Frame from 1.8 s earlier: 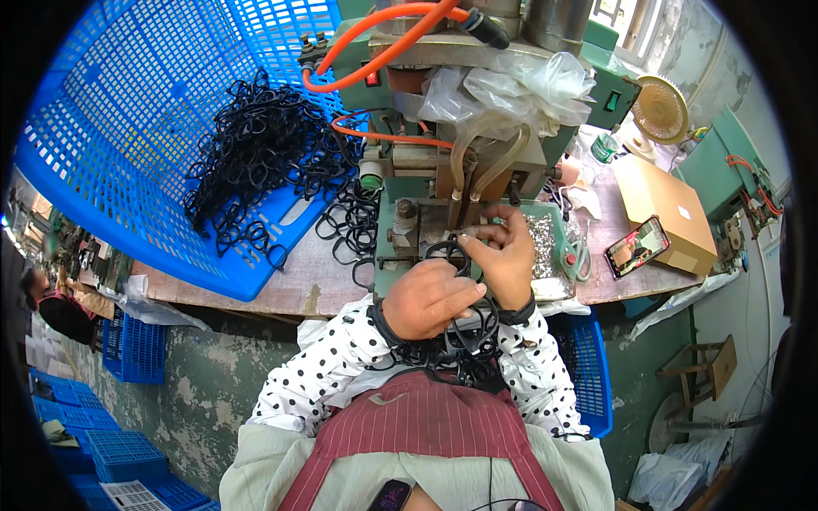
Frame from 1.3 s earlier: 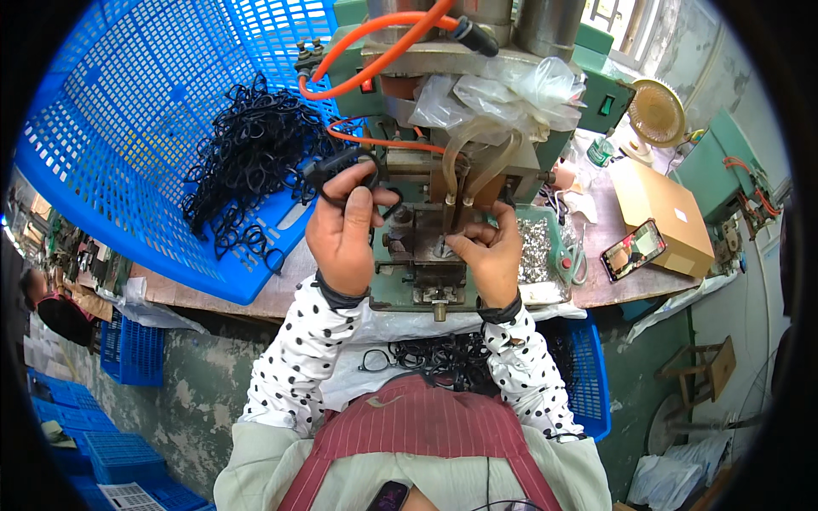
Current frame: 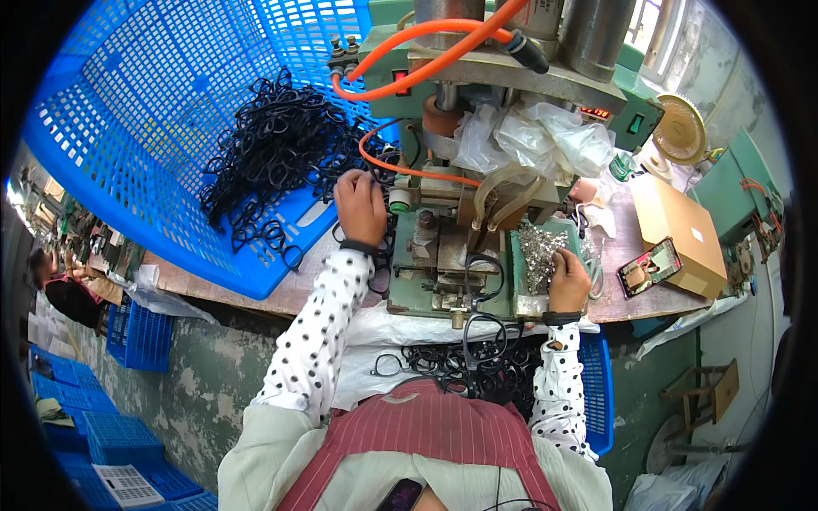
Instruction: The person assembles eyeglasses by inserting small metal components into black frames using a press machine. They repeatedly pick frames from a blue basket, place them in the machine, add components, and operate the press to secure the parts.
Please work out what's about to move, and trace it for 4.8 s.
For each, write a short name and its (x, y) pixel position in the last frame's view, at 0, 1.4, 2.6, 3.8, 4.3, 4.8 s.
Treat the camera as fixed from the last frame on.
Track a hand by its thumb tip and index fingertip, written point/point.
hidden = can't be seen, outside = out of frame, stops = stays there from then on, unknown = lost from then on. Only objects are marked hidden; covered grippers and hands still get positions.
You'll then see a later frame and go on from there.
black eyeglass frame: hidden (404, 193) (483, 309) (493, 315) (493, 315) hidden
black eyeglass frame: hidden hidden hidden (376, 226) (466, 278) (482, 307)
left hand: (379, 186)/(372, 178) (394, 203)/(396, 193) (479, 317)/(499, 302) (359, 250)/(369, 231) (478, 318)/(497, 297) (471, 322)/(506, 312)
right hand: (556, 255)/(559, 251) (475, 251)/(497, 228) (550, 268)/(559, 265) (528, 252)/(529, 242) (475, 254)/(495, 230) (546, 246)/(559, 235)

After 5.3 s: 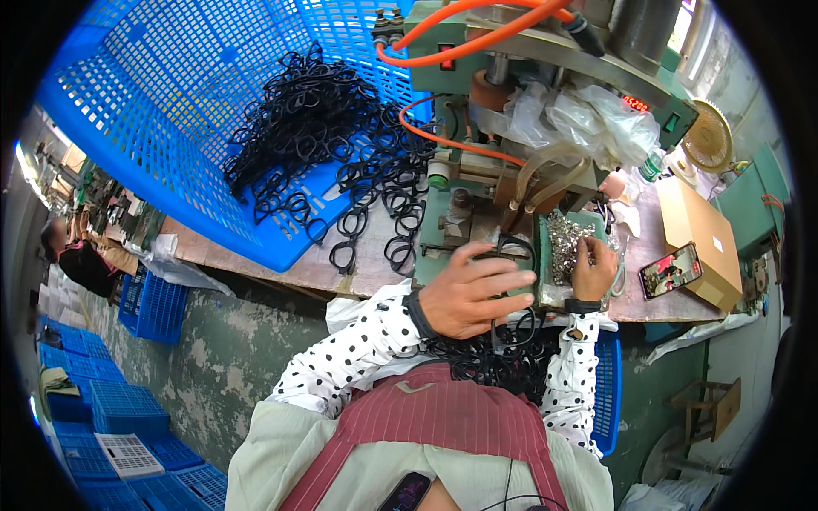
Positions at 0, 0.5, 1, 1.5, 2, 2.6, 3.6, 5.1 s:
black eyeglass frame: (348, 239) (362, 235) (445, 244) (500, 268) (512, 292) (512, 296) (512, 296) hidden
black eyeglass frame: hidden hidden (369, 248) (369, 248) (369, 248) (369, 248) (485, 248) (508, 293)
left hand: (495, 304)/(522, 292) (362, 244)/(363, 232) (452, 262)/(474, 250) (500, 311)/(527, 299) (498, 305)/(531, 297) (446, 273)/(458, 261) (492, 283)/(514, 273) (432, 234)/(434, 221)
right hand: (581, 243)/(584, 243) (577, 246)/(580, 242) (540, 241)/(541, 229) (509, 232)/(533, 208) (583, 248)/(596, 239) (577, 255)/(580, 251) (524, 247)/(531, 226) (582, 247)/(585, 245)

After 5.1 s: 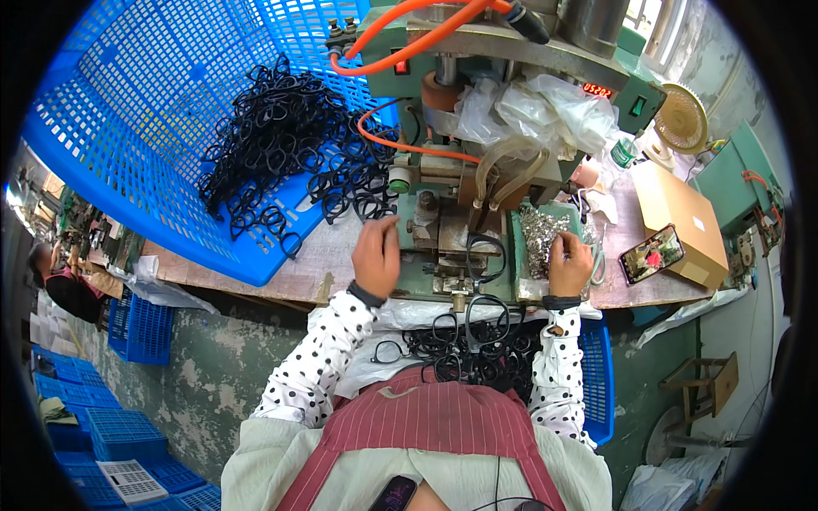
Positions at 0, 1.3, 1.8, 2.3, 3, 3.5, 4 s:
black eyeglass frame: (484, 290) (466, 270) hidden hidden hidden hidden hidden
black eyeglass frame: (377, 215) (432, 243) (453, 260) (486, 292) stops
black eyeglass frame: hidden (377, 253) (377, 253) (377, 253) (375, 249) (362, 257) (372, 213)
left hand: (403, 238)/(404, 225) (443, 272)/(459, 262) (451, 276)/(475, 262) (471, 302)/(506, 287) (362, 264)/(375, 252) (359, 259)/(365, 252) (367, 222)/(362, 215)
right hand: (557, 238)/(560, 236) (483, 227)/(500, 209) (482, 225)/(503, 207) (549, 248)/(555, 245) (547, 239)/(548, 233) (526, 240)/(526, 232) (482, 232)/(502, 206)

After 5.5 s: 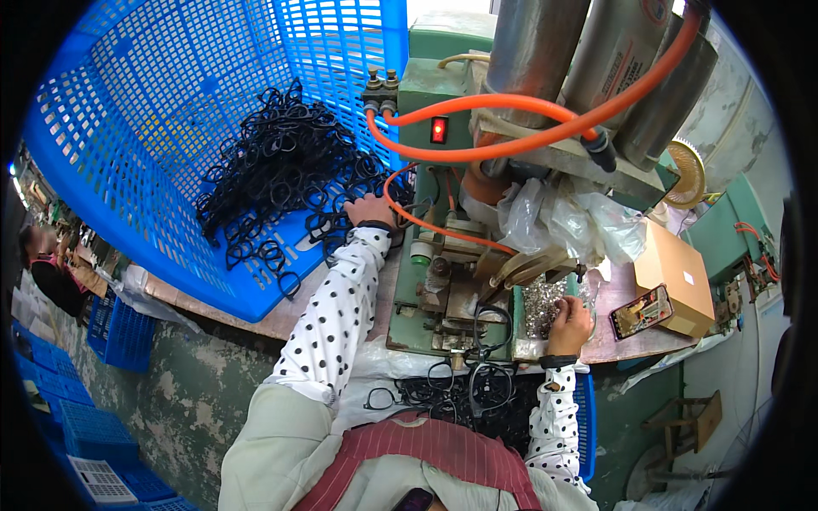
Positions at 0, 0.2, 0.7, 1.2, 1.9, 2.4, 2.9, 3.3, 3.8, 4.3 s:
bunch of black eyeglass frames: (358, 204) (357, 241) (352, 288) (352, 288) (352, 288) (352, 288) (352, 288) hidden hidden hidden
black eyeglass frame: hidden hidden (344, 264) (391, 298) (451, 287) (484, 349) (486, 349) (486, 349) (486, 349) hidden
black eyeglass frame: hidden hidden hidden hidden hidden hidden hidden (355, 276) (378, 275) (437, 269)
left hand: (397, 207)/(382, 203) (378, 234)/(368, 240) (347, 271)/(346, 269) (404, 305)/(393, 273) (453, 313)/(460, 292) (480, 363)/(504, 354) (438, 341)/(443, 326) (374, 287)/(366, 282) (369, 284)/(357, 258) (425, 269)/(425, 253)
right hand: (562, 301)/(564, 300) (563, 301)/(567, 299) (551, 299)/(556, 295) (501, 301)/(506, 293) (480, 289)/(510, 272) (546, 305)/(556, 300) (552, 300)/(556, 297) (552, 302)/(554, 299) (538, 295)/(546, 283) (486, 293)/(511, 269)

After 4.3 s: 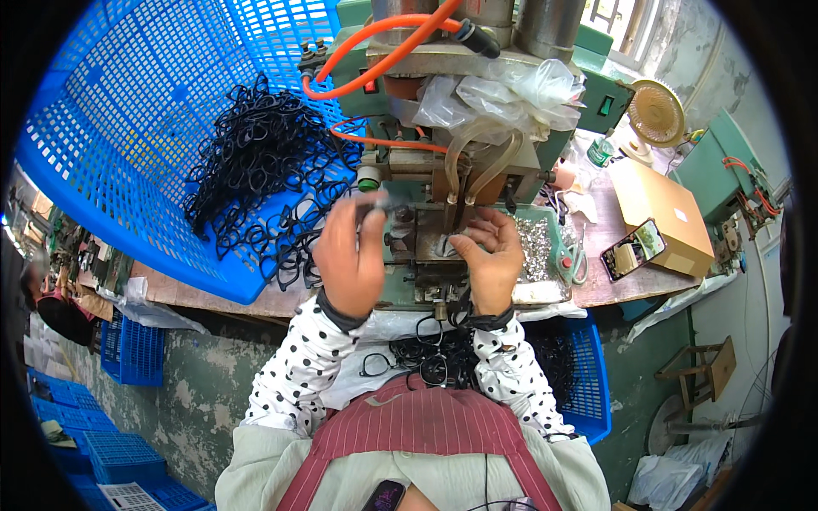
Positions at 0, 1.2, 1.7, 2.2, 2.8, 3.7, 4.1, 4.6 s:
black eyeglass frame: (381, 207) (462, 297) (461, 301) (461, 301) (461, 301) hidden hidden hidden
black eyeglass frame: hidden hidden (336, 243) (319, 224) (444, 261) (469, 294) (426, 290) (426, 290)
left hand: (379, 214)/(377, 200) (454, 307)/(478, 291) (339, 240)/(332, 236) (329, 235)/(329, 231) (463, 309)/(480, 287) (458, 318)/(490, 301) (345, 197)/(343, 192) (344, 224)/(343, 218)
right hand: (454, 237)/(478, 211) (536, 262)/(546, 255) (543, 247)/(545, 242) (524, 242)/(525, 233) (463, 241)/(487, 216) (528, 248)/(534, 245) stops

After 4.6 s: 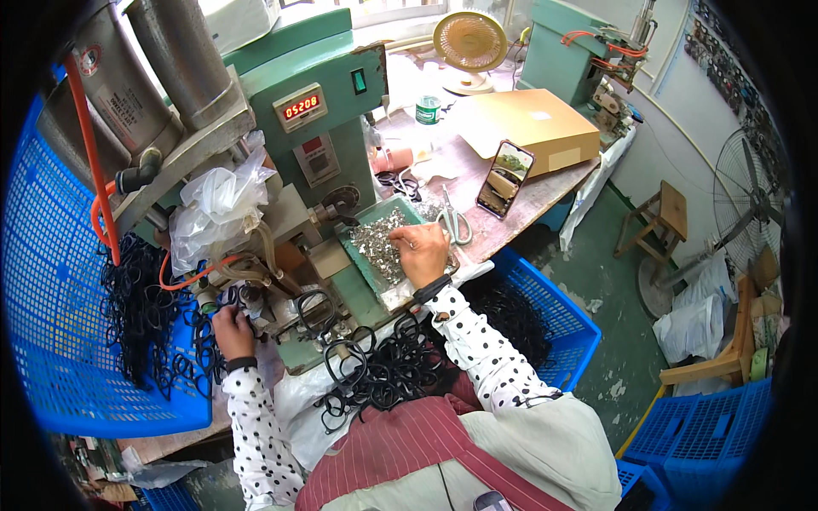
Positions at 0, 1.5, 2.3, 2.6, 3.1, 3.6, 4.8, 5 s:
black eyeglass frame: (236, 304) (323, 342) (321, 348) (321, 348) (321, 348) hidden hidden hidden
black eyeglass frame: hidden hidden (185, 307) (165, 307) (303, 316) (338, 331) stops
black eyeglass frame: hidden hidden hidden hidden hidden hidden (214, 350) (200, 337)
left hand: (238, 315)/(235, 310) (354, 350)/(360, 326) (209, 322)/(214, 318) (180, 315)/(176, 310) (339, 341)/(337, 322) (349, 350)/(358, 329) (225, 365)/(219, 361) (205, 339)/(202, 337)
right hand: (394, 238)/(392, 235) (397, 248)/(400, 237) (403, 232)/(403, 226) (389, 237)/(386, 231) (322, 290)/(319, 267) (344, 255)/(351, 223) (401, 237)/(403, 235) (388, 241)/(386, 238)

